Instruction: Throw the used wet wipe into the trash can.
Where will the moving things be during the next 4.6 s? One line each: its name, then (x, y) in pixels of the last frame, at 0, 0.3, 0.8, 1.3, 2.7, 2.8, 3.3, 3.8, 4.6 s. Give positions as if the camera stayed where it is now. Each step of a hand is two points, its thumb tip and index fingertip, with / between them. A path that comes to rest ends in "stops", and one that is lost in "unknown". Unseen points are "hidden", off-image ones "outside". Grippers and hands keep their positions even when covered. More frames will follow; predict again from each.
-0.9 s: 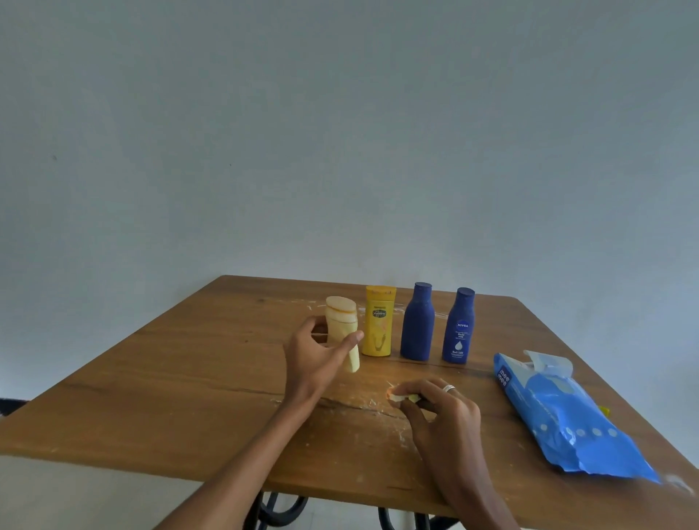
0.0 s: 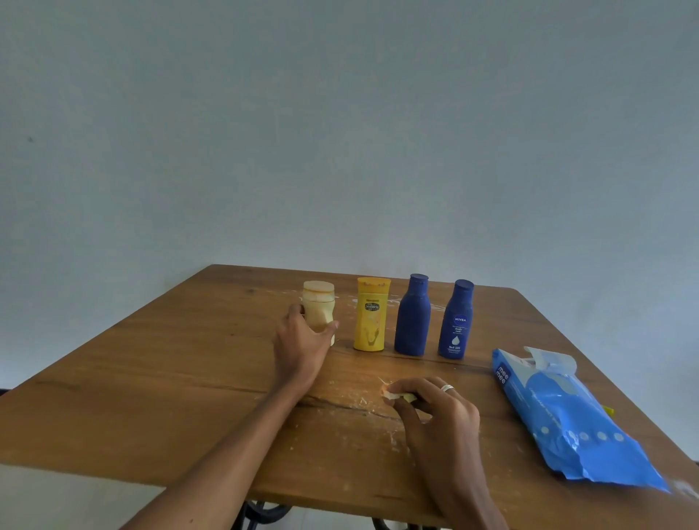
crumpled stained wet wipe: (398, 396) (397, 397) (415, 372) (429, 334) (185, 346) (100, 376) outside outside outside
left hand: (340, 323)/(306, 309) (338, 335)/(291, 316) (348, 362)/(347, 338) (363, 308)/(353, 316) (88, 371)/(67, 378) outside outside outside outside
right hand: (388, 410)/(386, 390) (392, 411)/(387, 394) (414, 386)/(407, 369) (432, 340)/(425, 333) (211, 350)/(188, 354) (125, 393)/(100, 384) outside outside outside

